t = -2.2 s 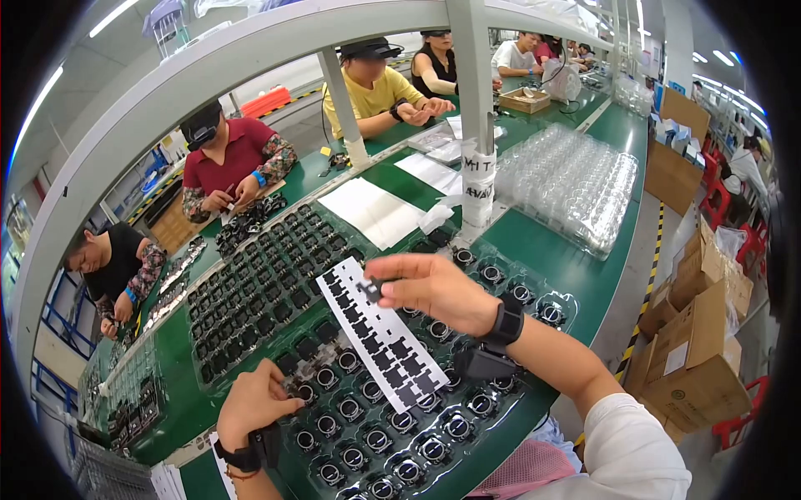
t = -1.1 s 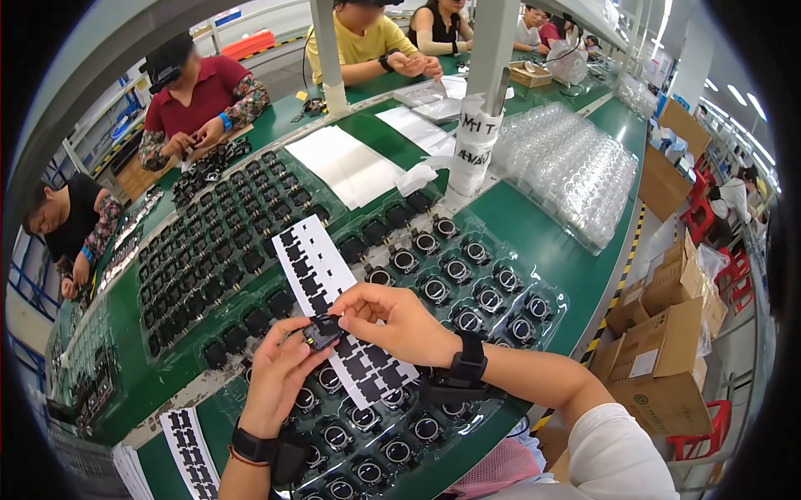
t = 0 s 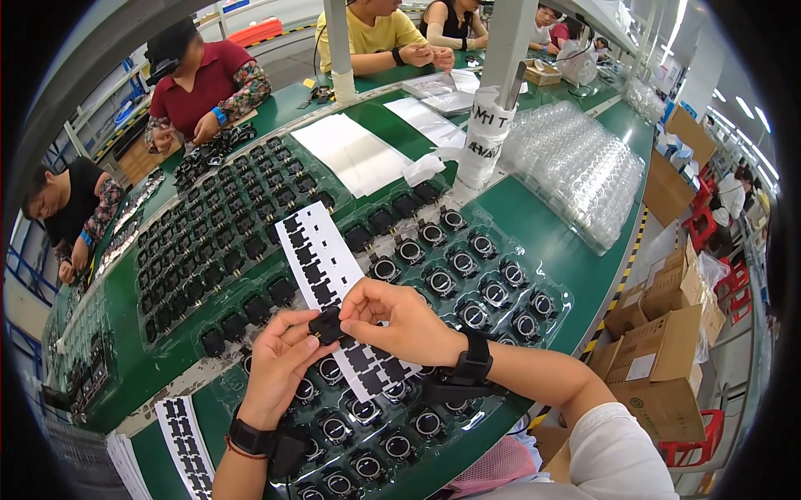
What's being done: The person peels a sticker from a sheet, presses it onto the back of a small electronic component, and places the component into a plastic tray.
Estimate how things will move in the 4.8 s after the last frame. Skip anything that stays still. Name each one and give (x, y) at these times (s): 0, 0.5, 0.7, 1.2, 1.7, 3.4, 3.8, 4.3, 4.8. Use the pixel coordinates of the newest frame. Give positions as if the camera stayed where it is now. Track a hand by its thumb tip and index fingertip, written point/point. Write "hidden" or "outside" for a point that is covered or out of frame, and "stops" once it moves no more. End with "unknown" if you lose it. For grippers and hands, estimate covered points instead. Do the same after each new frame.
small black watch component: (325, 327) (327, 330) (329, 329) (328, 329) (328, 329) (337, 333) (315, 337) (233, 341) (233, 381)
black die-cut sticker: (327, 326) (328, 330) (329, 329) (328, 329) (328, 329) (342, 331) (321, 335) (237, 339) (236, 379)
right hand: (347, 329)/(348, 318) (346, 335)/(345, 324) (347, 332)/(347, 324) (347, 331)/(348, 325) (345, 330)/(347, 322) (360, 333)/(358, 322) (361, 319)/(342, 302) (385, 319)/(366, 279) (390, 302)/(368, 270)

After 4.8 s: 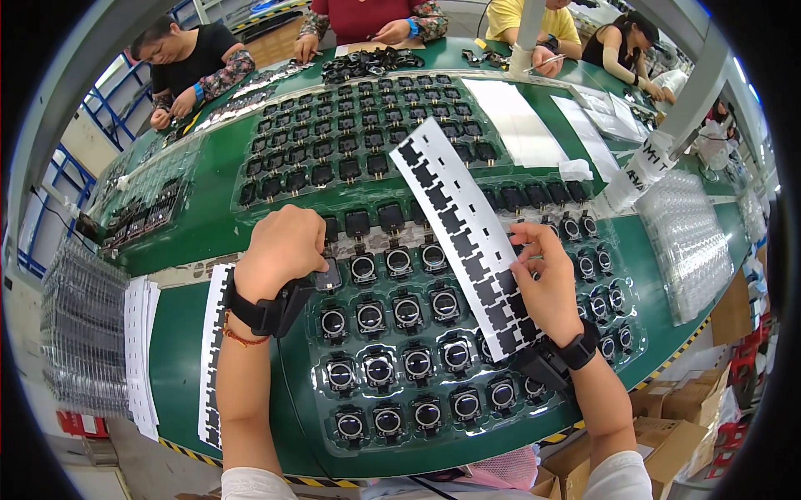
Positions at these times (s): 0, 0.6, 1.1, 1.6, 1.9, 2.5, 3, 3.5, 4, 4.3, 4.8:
white sheet of black stickers: (471, 235) (455, 207) (418, 214) (412, 219) (411, 222) (411, 219) (415, 229) (416, 220) (425, 232) (419, 212) (415, 207)
left hand: (316, 269)/(310, 252) (473, 286)/(474, 251) (457, 275)/(454, 245) (451, 280)/(451, 249) (450, 281)/(449, 246) (453, 279)/(452, 249) (453, 281)/(451, 245) (458, 274)/(454, 245) (464, 284)/(456, 242) (463, 287)/(460, 246) (464, 280)/(462, 250)
right hand: (516, 269)/(516, 230) (514, 253)/(527, 236) (473, 291)/(488, 268) (469, 291)/(485, 276) (471, 288)/(478, 278) (476, 288)/(481, 279) (472, 290)/(477, 275) (486, 273)/(486, 252) (488, 274)/(489, 250) (474, 294)/(481, 277) (484, 289)/(494, 284)

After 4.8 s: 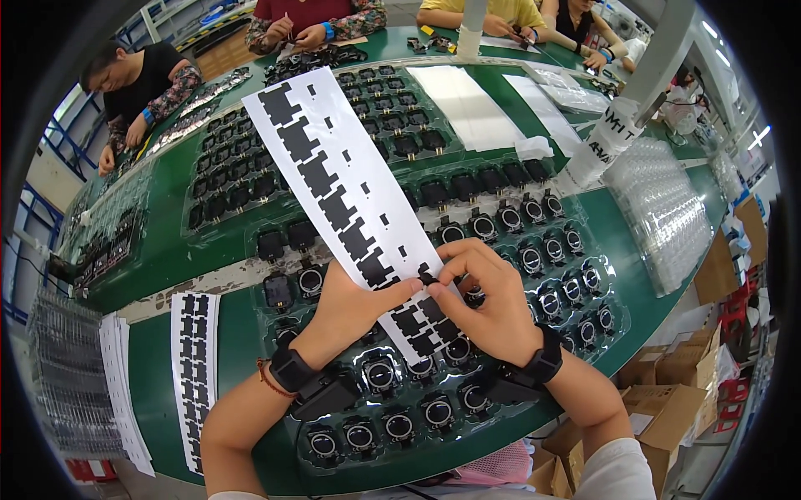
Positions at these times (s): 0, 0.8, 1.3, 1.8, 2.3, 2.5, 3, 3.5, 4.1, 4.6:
white sheet of black stickers: (357, 210) (450, 249) stops
small black watch component: (310, 280) (313, 280) (394, 282) (404, 274) (409, 282) (408, 280) (411, 287) (411, 286) (394, 277) (351, 260)
black die-cut sticker: (428, 276) (437, 260) (427, 263) (419, 273) (415, 281) (413, 280) (412, 287) (410, 286) (392, 277) (348, 259)
left hand: (416, 283)/(411, 250) (317, 272)/(293, 263) (374, 307)/(393, 262) (399, 303)/(398, 253) stops
right hand: (440, 289)/(449, 283) (456, 271)/(457, 231) (460, 267)/(461, 256) (444, 288)/(442, 273) (436, 292)/(437, 282) (435, 292)/(436, 281) (435, 290)/(435, 281) (436, 289)/(433, 279) (437, 292)/(420, 266) (453, 280)/(447, 260)

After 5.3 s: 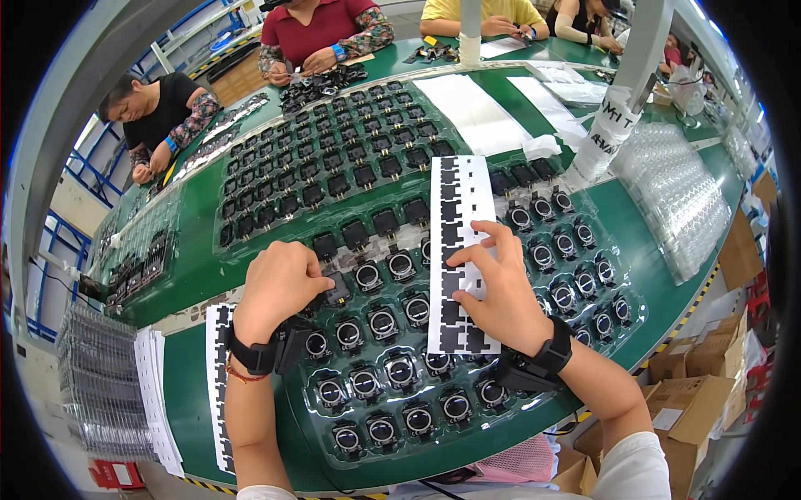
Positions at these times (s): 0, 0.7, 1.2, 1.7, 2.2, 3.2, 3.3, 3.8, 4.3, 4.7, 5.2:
white sheet of black stickers: (463, 254) (458, 246) (453, 239) (433, 231) (414, 234) (382, 235) (398, 225) (401, 233) (397, 245) (400, 245) (432, 281)
black die-cut sticker: (476, 339) hidden hidden hidden hidden hidden hidden hidden hidden hidden (477, 356)
left hand: (322, 285)/(310, 280) (352, 295)/(333, 286) (425, 294)/(434, 272) (423, 275)/(437, 263) (403, 262)/(411, 240) (400, 273)/(384, 239) (423, 272)/(415, 239) (444, 267)/(435, 238) (411, 265)/(398, 232) (418, 273)/(403, 234) (458, 333)/(450, 264)
right hand: (465, 294)/(458, 266) (456, 281)/(453, 260) (463, 262)/(465, 244) (438, 263)/(442, 231) (446, 253)/(454, 235) (427, 282)/(426, 252) (448, 286)/(450, 243) (463, 278)/(466, 248) (442, 278)/(450, 270) (448, 266)/(451, 264) (490, 230)/(474, 231)

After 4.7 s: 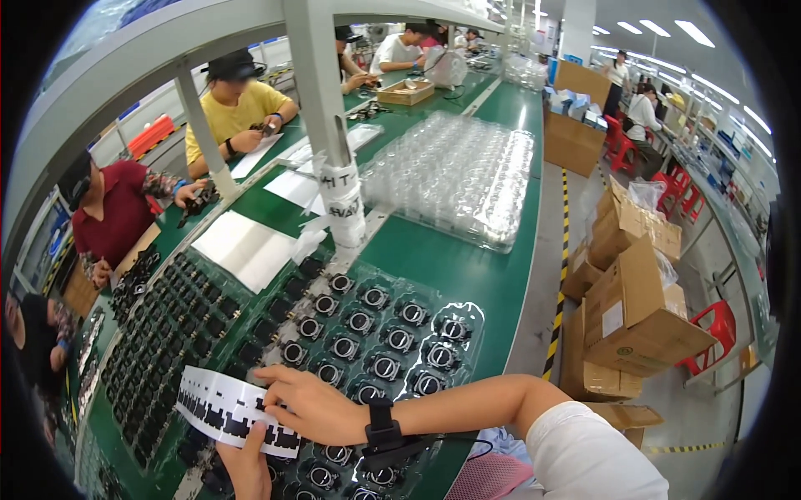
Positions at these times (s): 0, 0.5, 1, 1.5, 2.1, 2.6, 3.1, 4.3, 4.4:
white sheet of black stickers: (234, 411) (272, 425) (300, 416) stops
small black watch component: (232, 445) (232, 445) (232, 445) (230, 429) (248, 401) (247, 404) (224, 415) (216, 433) (215, 434)
black die-cut sticker: hidden (263, 370) (254, 389) (254, 394) (254, 396) (251, 401) (224, 414) (216, 433) (215, 433)
left hand: (260, 424)/(234, 399) (309, 455)/(274, 405) (229, 437)/(222, 439) (237, 435)/(218, 436) (265, 418)/(237, 386) (270, 419)/(240, 388) (227, 416)/(217, 395) (213, 435)/(204, 423) (214, 435)/(205, 423)
right hand: (273, 408)/(275, 404) (273, 368)/(267, 374) (271, 399)/(253, 369) (271, 391)/(264, 386) (273, 396)/(269, 387) (272, 400)/(262, 388) (277, 402)/(266, 386) (304, 400)/(307, 380) (303, 398)/(306, 379)

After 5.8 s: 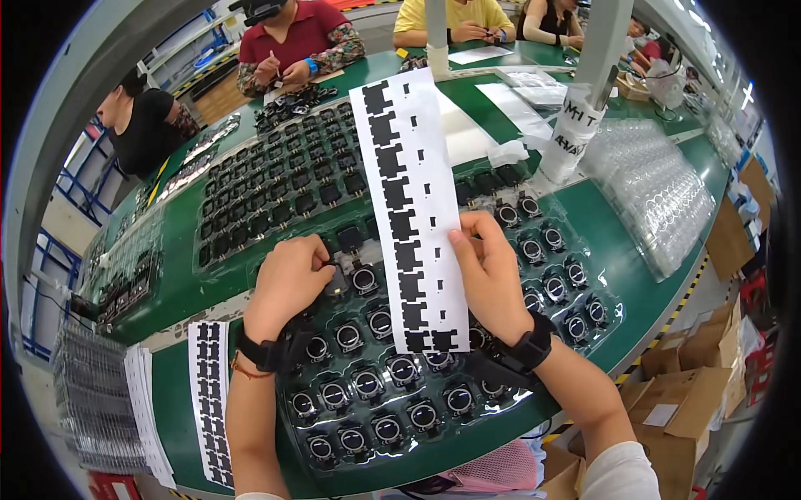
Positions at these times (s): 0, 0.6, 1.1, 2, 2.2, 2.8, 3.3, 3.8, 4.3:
white sheet of black stickers: (416, 212) (412, 220) (411, 222) (365, 189) (350, 192) (388, 229) (382, 225) (397, 231) (448, 227)
black die-cut sticker: (446, 340) (444, 343) (441, 345) (420, 274) (415, 259) (422, 262) (422, 253) (438, 225) (419, 230)
left hand: (327, 271)/(319, 260) (320, 281)/(314, 274) (316, 280)/(312, 275) (393, 269)/(395, 250) (380, 256)/(382, 240) (401, 263)/(405, 256) (399, 259)/(407, 248) (391, 274)/(398, 259) (377, 271)/(378, 266)
right hand: (456, 236)/(454, 229) (445, 238)/(448, 231) (439, 238)/(442, 231) (429, 254)/(449, 214) (428, 261)/(437, 232) (420, 275)/(430, 254) (428, 266)/(428, 259) (447, 232)/(445, 220) (421, 247)/(433, 218)

